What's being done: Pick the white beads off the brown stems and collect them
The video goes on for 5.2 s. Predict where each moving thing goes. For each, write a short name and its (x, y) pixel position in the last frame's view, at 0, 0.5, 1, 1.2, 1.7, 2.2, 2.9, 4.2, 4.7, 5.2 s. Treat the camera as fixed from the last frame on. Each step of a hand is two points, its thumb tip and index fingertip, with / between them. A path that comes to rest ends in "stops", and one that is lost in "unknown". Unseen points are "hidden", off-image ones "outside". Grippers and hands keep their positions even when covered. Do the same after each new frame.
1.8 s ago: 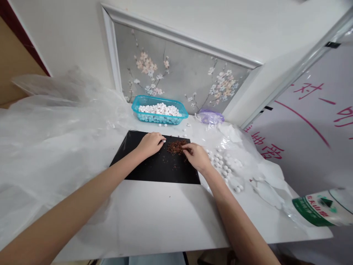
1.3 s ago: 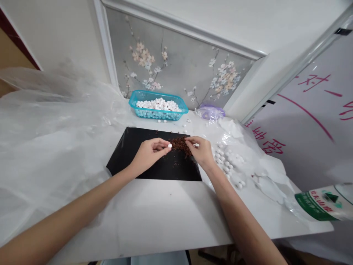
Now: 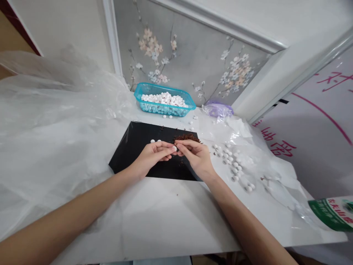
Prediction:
white bead: (175, 148) (174, 147) (173, 146) (174, 146) (173, 147) (173, 147) (168, 141) hidden hidden hidden
left hand: (176, 149)/(175, 149) (175, 148)/(175, 148) (174, 146)/(173, 149) (173, 147)/(173, 149) (173, 147)/(172, 150) (173, 147)/(173, 150) (167, 140)/(168, 142) (166, 138)/(166, 140) (164, 144)/(166, 142) (161, 147)/(165, 143)
right hand: (178, 146)/(176, 143) (179, 146)/(177, 145) (177, 150)/(176, 146) (177, 150)/(175, 148) (176, 151)/(174, 147) (175, 152)/(173, 151) (208, 129)/(185, 130) (210, 128)/(187, 131) (209, 130)/(189, 132) (208, 130)/(190, 135)

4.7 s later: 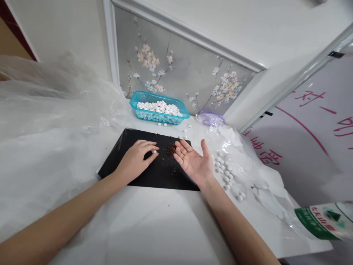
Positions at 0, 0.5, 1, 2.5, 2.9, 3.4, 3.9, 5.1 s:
white bead: hidden hidden hidden (163, 142) (169, 151) (172, 156) (171, 156) hidden
left hand: (158, 153)/(160, 151) (155, 156)/(160, 152) (153, 143)/(154, 143) (162, 144)/(159, 143) (169, 151)/(169, 151) (171, 154)/(170, 158) (171, 155)/(167, 159) (167, 162)/(164, 162)
right hand: (202, 139)/(183, 141) (201, 140)/(184, 144) (209, 142)/(204, 142) (185, 148)/(181, 147) (181, 148)/(178, 149) (179, 153)/(174, 155) (174, 159)/(174, 157) unknown

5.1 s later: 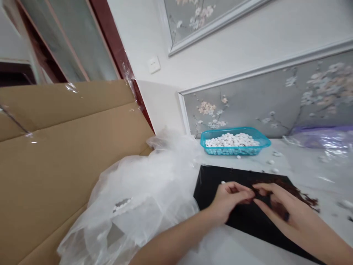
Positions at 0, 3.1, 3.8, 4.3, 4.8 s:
handful of white beads: hidden (195, 204) (232, 200) stops
left hand: (254, 193)/(250, 193) (212, 205)/(207, 202) (239, 203)/(235, 202) stops

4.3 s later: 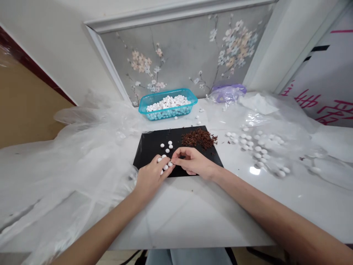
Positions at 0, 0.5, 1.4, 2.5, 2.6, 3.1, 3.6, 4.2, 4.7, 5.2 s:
handful of white beads: (165, 164) (164, 164) (149, 160) (147, 159) (146, 159) (148, 159) (150, 160) (158, 152) (165, 155) (168, 157)
left hand: (170, 165)/(167, 165) (170, 164)/(167, 165) (157, 153)/(157, 159) (155, 153)/(155, 159) (155, 154)/(155, 159) (155, 153)/(154, 159) (158, 155)/(156, 161) (165, 151)/(163, 152) (171, 155)/(171, 152) (173, 156)/(169, 155)
right hand: (170, 160)/(175, 161) (168, 163)/(173, 163) (159, 144)/(167, 136) (157, 139)/(163, 142) (156, 137)/(163, 141) (150, 93)/(157, 98) (188, 135)/(191, 133) (190, 144)/(187, 147) (175, 147)/(179, 142) (172, 151)/(180, 148)

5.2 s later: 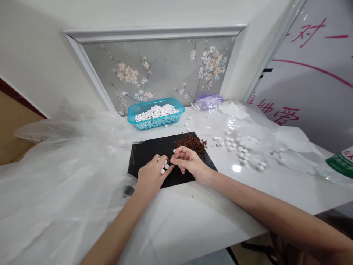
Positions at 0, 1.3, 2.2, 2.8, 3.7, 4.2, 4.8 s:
white bead: hidden (172, 148) (177, 148) (177, 149) (177, 155) stops
white bead: hidden hidden hidden hidden (169, 154) (169, 154) (177, 150)
left hand: (170, 165)/(166, 164) (174, 150)/(174, 147) (177, 149)/(177, 147) (178, 151)/(178, 149) (170, 158)/(171, 149) (170, 154)/(169, 155) (178, 150)/(177, 148)
right hand: (171, 160)/(177, 156) (181, 146)/(186, 145) (183, 147)/(190, 148) (181, 148)/(189, 150) (190, 145)/(189, 147) (189, 146)/(190, 148) (185, 146)/(183, 146)

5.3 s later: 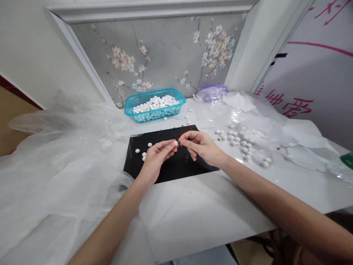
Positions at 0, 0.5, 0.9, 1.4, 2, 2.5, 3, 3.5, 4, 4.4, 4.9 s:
white bead: (176, 143) (176, 145) (176, 146) (168, 148) (168, 148) (168, 148) (168, 148) (168, 148) hidden hidden hidden
white bead: (137, 151) (137, 151) (137, 151) (137, 151) (137, 151) (137, 151) (135, 143) (155, 139) (171, 141) (181, 145) (179, 145)
left hand: (176, 144)/(177, 142) (176, 146)/(177, 144) (177, 147)/(177, 146) (169, 148)/(168, 149) (159, 146)/(161, 140) (158, 140)/(159, 139) (141, 140)/(142, 140) (155, 137)/(157, 138) (172, 143)/(171, 141) (178, 144)/(179, 147) (175, 143)/(176, 147)
right hand: (181, 141)/(180, 143) (180, 144)/(180, 145) (179, 145)/(179, 144) (190, 141)/(188, 139) (192, 140)/(190, 139) (194, 138)/(191, 140) (193, 139)/(189, 139) (188, 139)/(186, 139) (182, 139)/(183, 141) (185, 143)/(182, 143) (180, 149)/(179, 143)

